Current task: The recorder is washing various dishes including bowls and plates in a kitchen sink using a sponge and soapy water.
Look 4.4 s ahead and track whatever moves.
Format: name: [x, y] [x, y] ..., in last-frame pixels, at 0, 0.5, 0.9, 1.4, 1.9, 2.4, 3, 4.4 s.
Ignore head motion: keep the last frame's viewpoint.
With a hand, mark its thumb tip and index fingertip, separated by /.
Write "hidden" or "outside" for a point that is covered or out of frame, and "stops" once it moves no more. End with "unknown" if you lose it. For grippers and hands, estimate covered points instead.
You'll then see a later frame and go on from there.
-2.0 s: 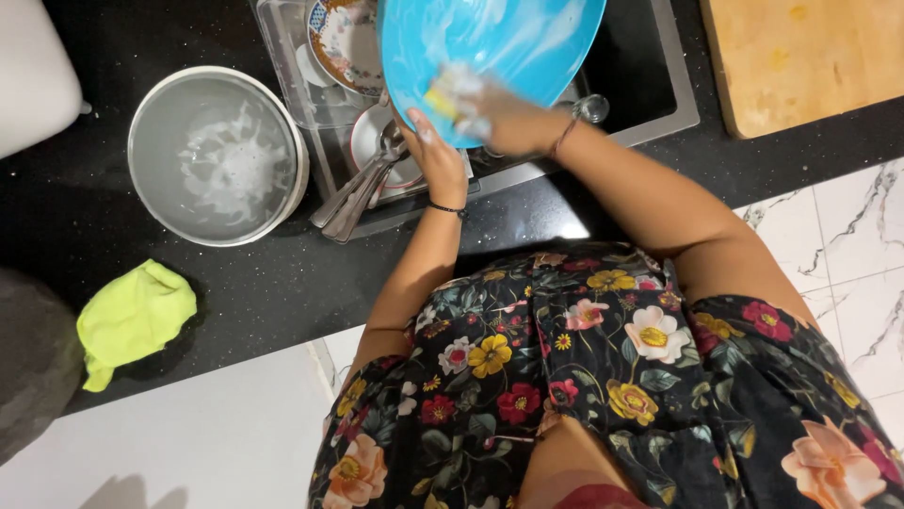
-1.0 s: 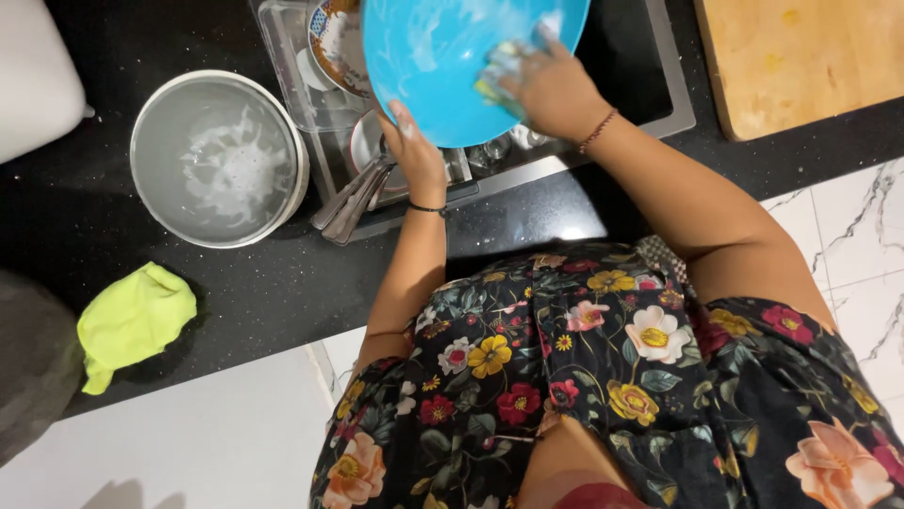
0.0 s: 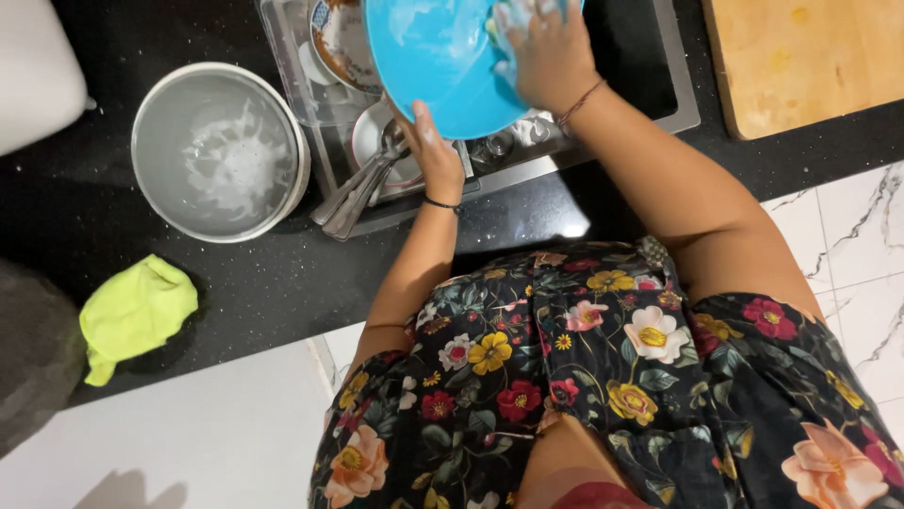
large blue plastic bowl: [470, 41] [464, 46] [472, 48] [470, 47] [452, 37] [482, 41] [470, 45] [471, 47]
soapy yellow sponge: [504, 28] [489, 26] [504, 31] [499, 100] [439, 118] [434, 107] [491, 26] [499, 21]
left hand: [413, 111]/[397, 90] [400, 113]/[388, 93] [399, 113]/[384, 88] [403, 104]/[374, 82] [410, 114]/[409, 102] [413, 119]/[402, 95] [401, 116]/[390, 92] [412, 113]/[394, 93]
right hand: [488, 77]/[491, 35] [467, 93]/[477, 52] [479, 81]/[500, 14] [514, 120]/[489, 102] [456, 159]/[431, 124] [447, 136]/[430, 97] [471, 106]/[478, 71] [486, 87]/[478, 52]

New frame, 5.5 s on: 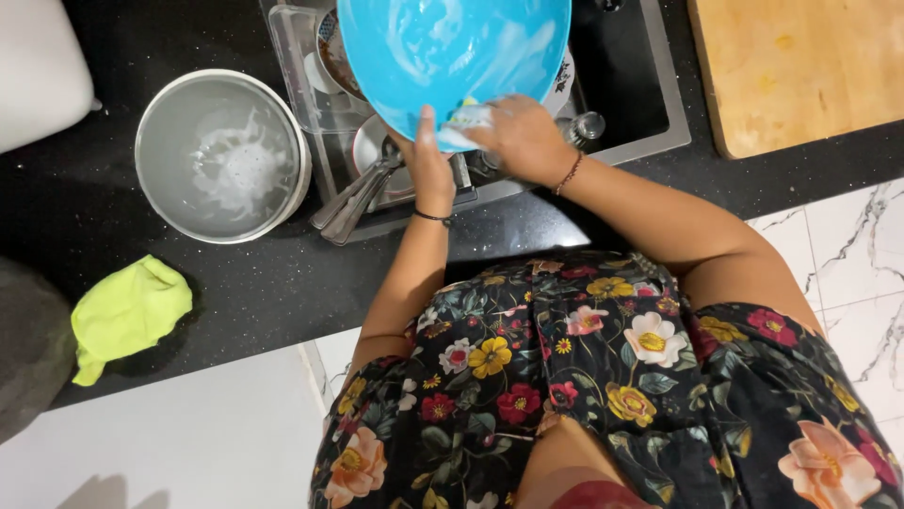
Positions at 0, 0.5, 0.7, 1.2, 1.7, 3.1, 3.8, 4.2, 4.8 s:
large blue plastic bowl: [453, 47] [475, 57] [476, 53] [466, 47] [479, 55] [499, 47] [517, 46] [517, 48] [514, 53]
soapy yellow sponge: [468, 119] [518, 12] [443, 95] [443, 124] [490, 142] [531, 23] [478, 71] [472, 85] outside
left hand: [422, 112]/[383, 99] [417, 116]/[390, 94] [422, 118]/[394, 98] [403, 118]/[379, 96] [395, 113]/[390, 89] [470, 98]/[487, 103] [464, 109]/[466, 94] [462, 102]/[479, 108] [460, 99]/[477, 118]
right hand: [482, 150]/[453, 127] [521, 37]/[523, 28] [461, 102]/[444, 71] [464, 132]/[453, 112] [496, 180]/[484, 138] [514, 21]/[524, 20] [477, 83]/[468, 49] [476, 95]/[457, 62] [508, 11]/outside

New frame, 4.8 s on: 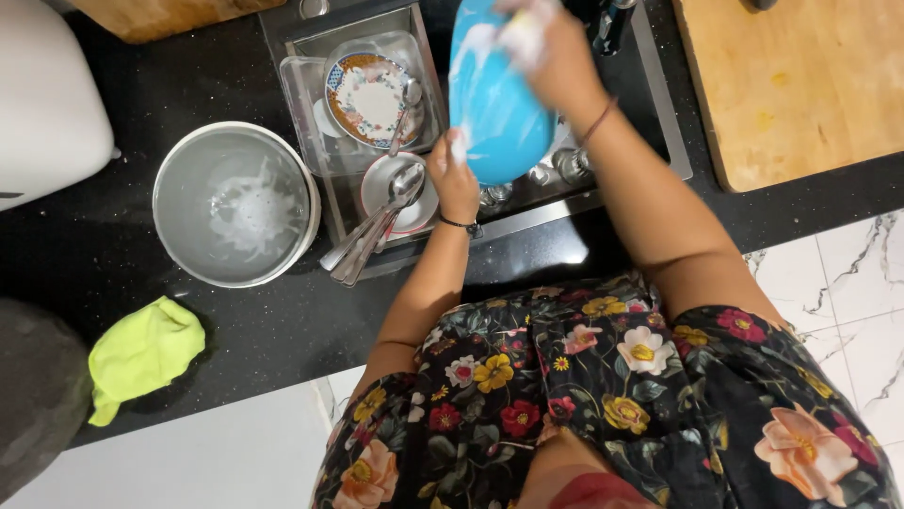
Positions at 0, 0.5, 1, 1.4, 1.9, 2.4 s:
large blue plastic bowl: [501, 88] [510, 99] [513, 98] [540, 100] [524, 81] [499, 82]
soapy yellow sponge: [520, 31] [483, 58] [474, 49] [493, 23] [440, 122] [476, 128]
left hand: [452, 131]/[468, 148] [464, 135]/[474, 147] [459, 135]/[471, 147] [508, 165]/[503, 167] [499, 150]/[496, 128] [484, 144]/[489, 139]
right hand: [494, 52]/[501, 22] [469, 85]/[463, 47] [468, 68]/[454, 49] [487, 43]/[490, 33] [441, 126]/[435, 96] [470, 118]/[479, 68]

